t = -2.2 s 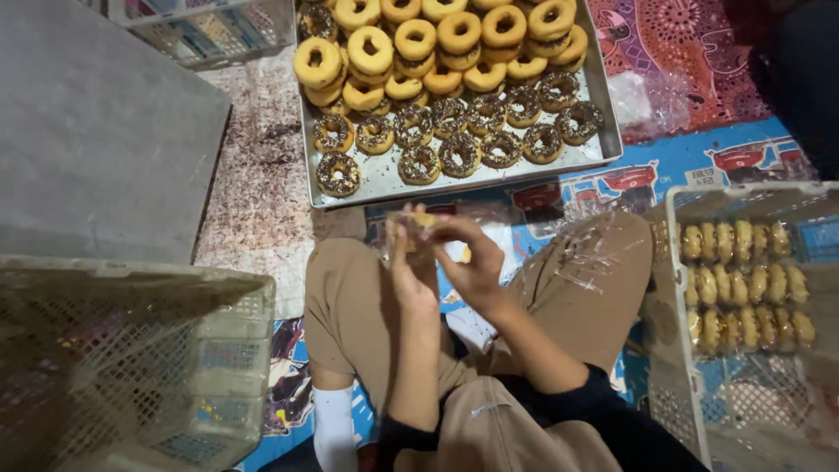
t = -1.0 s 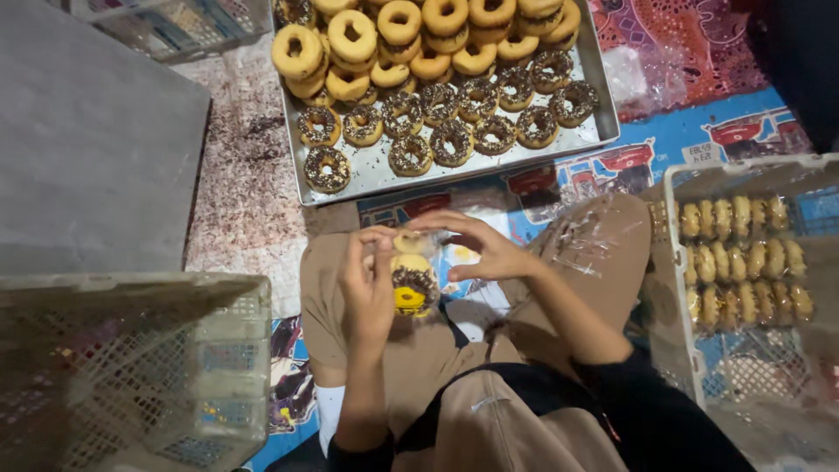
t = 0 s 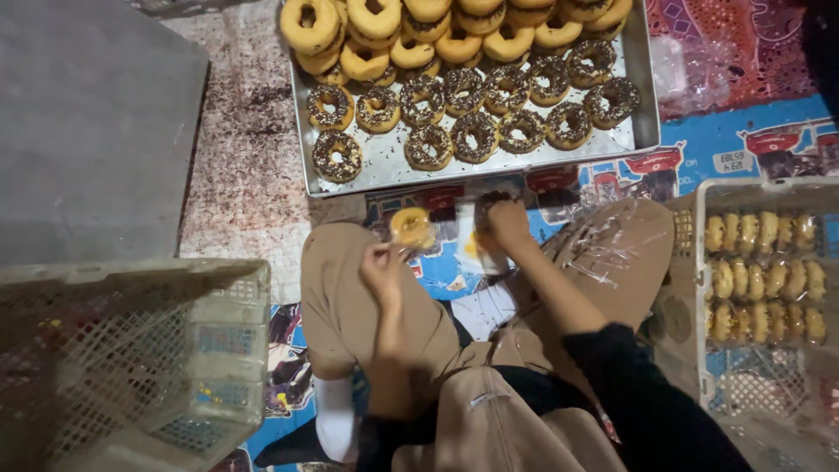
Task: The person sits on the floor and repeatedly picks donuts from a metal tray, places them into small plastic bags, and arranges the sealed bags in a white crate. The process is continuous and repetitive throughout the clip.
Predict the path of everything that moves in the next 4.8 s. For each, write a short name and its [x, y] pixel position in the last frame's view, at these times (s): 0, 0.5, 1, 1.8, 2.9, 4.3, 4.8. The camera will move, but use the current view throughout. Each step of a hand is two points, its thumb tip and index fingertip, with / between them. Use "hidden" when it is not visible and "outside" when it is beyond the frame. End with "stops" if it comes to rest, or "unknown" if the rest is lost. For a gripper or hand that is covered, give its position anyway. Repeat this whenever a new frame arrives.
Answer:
chocolate sprinkle donut: [337, 156] [337, 156] [337, 156] [337, 156] [403, 268] [538, 323] [417, 314]
clear bag with yellow logo: hidden [476, 236] [464, 237] [410, 227] [354, 248] [540, 315] [419, 313]
left hand: [393, 247]/[390, 248] [454, 226]/[443, 210] [471, 236]/[473, 227] [380, 254]/[374, 226] [331, 252]/[334, 223] [520, 301]/[516, 291] [387, 261]/[384, 260]
right hand: [476, 227]/[483, 219] [486, 232]/[485, 225] [453, 258]/[453, 246] [393, 283]/[382, 232] [425, 296]/[458, 213] [530, 312]/[530, 302] [477, 270]/[461, 232]

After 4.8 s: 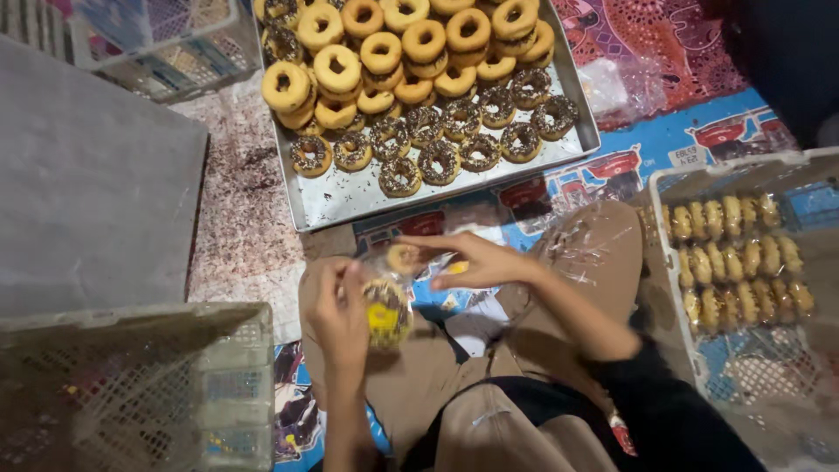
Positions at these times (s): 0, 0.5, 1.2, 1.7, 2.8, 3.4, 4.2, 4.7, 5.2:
chocolate sprinkle donut in clear bag: [404, 257] [404, 257] [398, 259] [394, 261] [668, 329] hidden hidden hidden hidden
chocolate sprinkle donut: [383, 312] [371, 324] [392, 256] [396, 245] [716, 317] hidden hidden hidden hidden
chocolate sprinkle donut: [400, 177] [400, 177] [400, 177] [400, 177] [400, 177] [400, 177] [400, 177] [400, 177] [372, 206]
clear bag with yellow logo: [383, 309] [371, 324] [392, 258] [397, 245] [720, 317] hidden hidden hidden hidden
clear bag with yellow logo: hidden hidden hidden hidden hidden hidden [448, 250] [313, 272] [322, 251]
left hand: [350, 265]/[348, 264] [353, 327]/[343, 324] [384, 276]/[380, 279] [396, 264]/[385, 263] [510, 359]/[494, 291] [416, 299]/[415, 284] [439, 240]/[410, 224] [273, 260]/[280, 248] [291, 251]/[307, 234]
right hand: [443, 274]/[427, 240] [373, 328]/[377, 306] [399, 259]/[415, 264] [391, 251]/[412, 233] [673, 330]/[741, 314] [727, 367]/[750, 358] [461, 253]/[459, 253] [354, 215]/[354, 218] [374, 226]/[379, 149]

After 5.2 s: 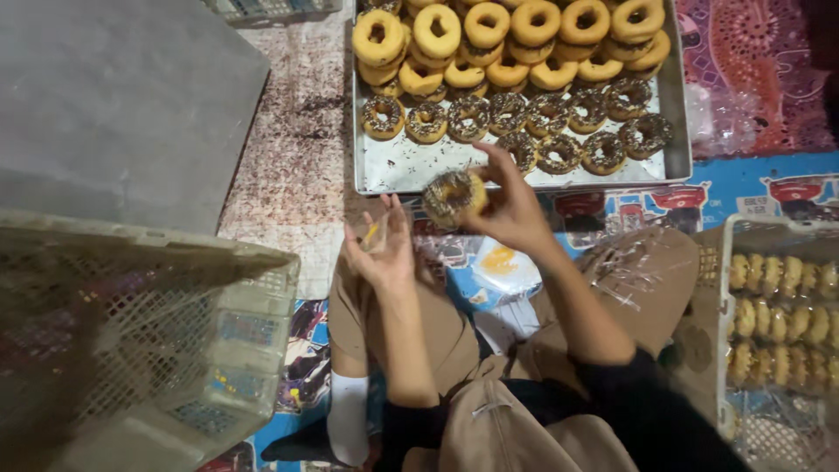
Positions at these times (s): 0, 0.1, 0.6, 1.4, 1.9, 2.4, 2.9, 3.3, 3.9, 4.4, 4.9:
chocolate sprinkle donut: [454, 198] [476, 234] [495, 227] [549, 272] [432, 247] [450, 242] [482, 246] stops
chocolate sprinkle donut: [516, 152] [516, 152] [516, 152] [516, 152] [516, 152] [516, 152] [516, 152] [522, 149] [519, 248] [456, 232] [520, 252]
clear bag with yellow logo: [375, 231] [394, 230] [485, 227] [546, 275] [432, 247] [450, 242] [482, 246] stops
clear bag with yellow logo: hidden hidden hidden hidden hidden hidden [556, 236] [406, 230] [441, 215] [444, 232] [534, 257]
left hand: [347, 226]/[364, 211] [370, 227]/[382, 209] [474, 229]/[458, 208] [532, 298]/[540, 288] [412, 258]/[406, 253] [429, 251]/[422, 251] [558, 268]/[563, 252] [372, 221]/[381, 218] [406, 208]/[420, 189] [427, 222]/[436, 196] [439, 242]/[426, 219]
right hand: [456, 220]/[476, 140] [474, 257]/[518, 168] [520, 249]/[555, 210] [556, 272]/[558, 259] [456, 254]/[454, 254] [509, 242]/[518, 237] [543, 270]/[540, 243] [502, 174]/[530, 125] [527, 266]/[583, 184] [475, 247]/[488, 174] [515, 267]/[511, 206]

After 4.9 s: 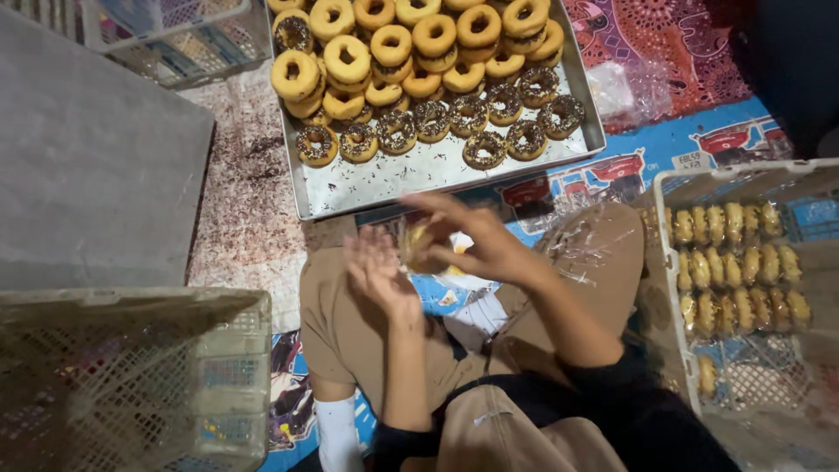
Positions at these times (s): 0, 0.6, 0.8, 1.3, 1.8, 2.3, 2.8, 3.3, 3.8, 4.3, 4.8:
chocolate sprinkle donut: [425, 245] [458, 240] [433, 241] [378, 247] [376, 296] [414, 247] [406, 249] stops
chocolate sprinkle donut: [484, 149] [484, 149] [484, 149] [484, 149] [484, 149] [484, 149] [484, 149] [481, 151] [436, 248] [454, 243] [473, 256]
clear bag with yellow logo: [422, 245] [456, 244] [432, 244] [377, 250] [376, 298] [414, 247] [406, 249] stops
clear bag with yellow logo: hidden hidden hidden hidden hidden hidden [493, 219] [346, 247] [401, 244] [449, 246] [469, 259]
left hand: [367, 252]/[353, 233] [438, 269]/[429, 262] [433, 263]/[436, 256] [352, 233]/[353, 233] [360, 312]/[356, 316] [427, 263]/[419, 241] [509, 253]/[512, 238] [311, 242]/[323, 233] [370, 234]/[378, 209] [411, 242]/[397, 222] [464, 269]/[458, 261]
right hand: [428, 260]/[408, 204] [451, 287]/[448, 270] [478, 243]/[479, 224] [391, 229]/[389, 227] [437, 273]/[442, 275] [453, 242]/[459, 231] [504, 258]/[492, 243] [501, 169]/[493, 127] [444, 270]/[456, 228] [444, 272]/[438, 261] [472, 286]/[469, 269]

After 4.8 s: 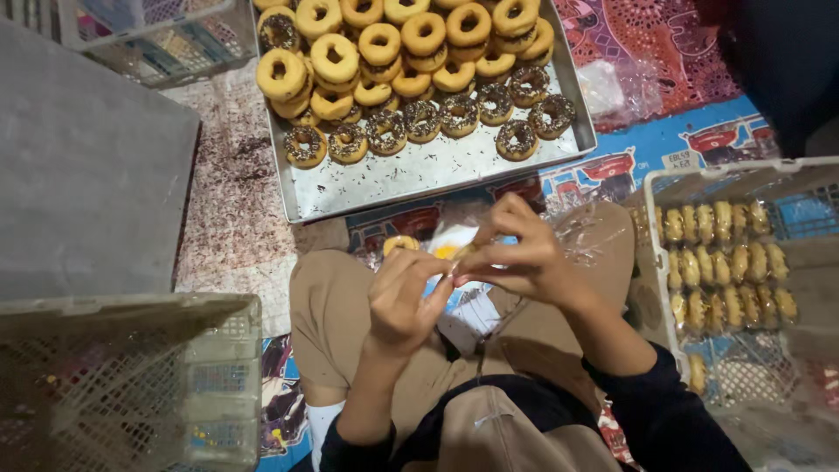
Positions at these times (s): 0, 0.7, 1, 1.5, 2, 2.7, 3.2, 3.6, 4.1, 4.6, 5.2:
chocolate sprinkle donut: [401, 246] [401, 246] [401, 246] [389, 282] [374, 328] hidden hidden hidden hidden hidden hidden
chocolate sprinkle donut: [467, 257] [367, 274] [369, 296] [398, 245] [372, 312] [761, 373] hidden hidden hidden hidden hidden
clear bag with yellow logo: [401, 246] [401, 246] [401, 246] [389, 282] [374, 328] hidden hidden hidden hidden hidden hidden
clear bag with yellow logo: [463, 260] [367, 271] [370, 298] [399, 246] [372, 313] [758, 374] hidden hidden hidden hidden hidden
left hand: [457, 270]/[451, 262] [337, 262]/[338, 266] [352, 306]/[349, 307] [385, 236]/[358, 238] [388, 345]/[350, 302] [457, 297]/[449, 262] [441, 307]/[437, 283] [441, 300]/[440, 280] [433, 305]/[434, 290] stops
right hand: [465, 286]/[462, 269] [384, 252]/[386, 257] [407, 293]/[416, 296] [410, 238]/[418, 232] [382, 358]/[363, 311] [722, 369]/[790, 369] [743, 341]/[726, 349] [725, 383]/[684, 361] [690, 375]/[691, 373] [683, 365]/[684, 366] [738, 382]/[713, 377]

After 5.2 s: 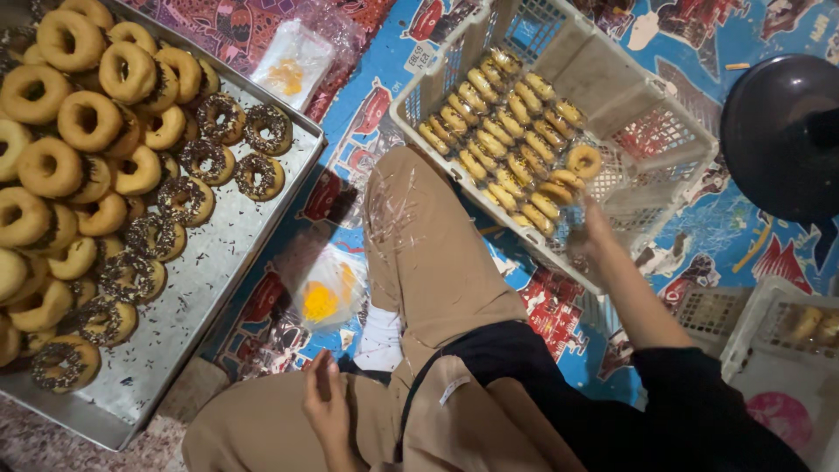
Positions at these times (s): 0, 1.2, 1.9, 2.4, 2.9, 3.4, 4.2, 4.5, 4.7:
chocolate sprinkle donut: [260, 177] [260, 177] [260, 177] [260, 177] [260, 177] [236, 216] [243, 372] [318, 381] [285, 383]
clear bag with yellow logo: hidden hidden [319, 302] [312, 307] [227, 378] [218, 389] [239, 375] [293, 408] [257, 431]
left hand: [333, 368]/[325, 354] [328, 381]/[319, 369] [327, 314]/[290, 315] [312, 301]/[320, 290] [200, 401]/[204, 385] [205, 415]/[204, 372] [232, 386]/[212, 378] [258, 384]/[254, 385] [258, 441]/[237, 450]
right hand: [581, 193]/[567, 199] [552, 164]/[540, 161] [318, 292]/[316, 284] [348, 302]/[336, 303] [255, 332]/[230, 312] [243, 248]/[212, 193] [237, 394]/[203, 355] [268, 400]/[184, 410] [262, 416]/[231, 440]

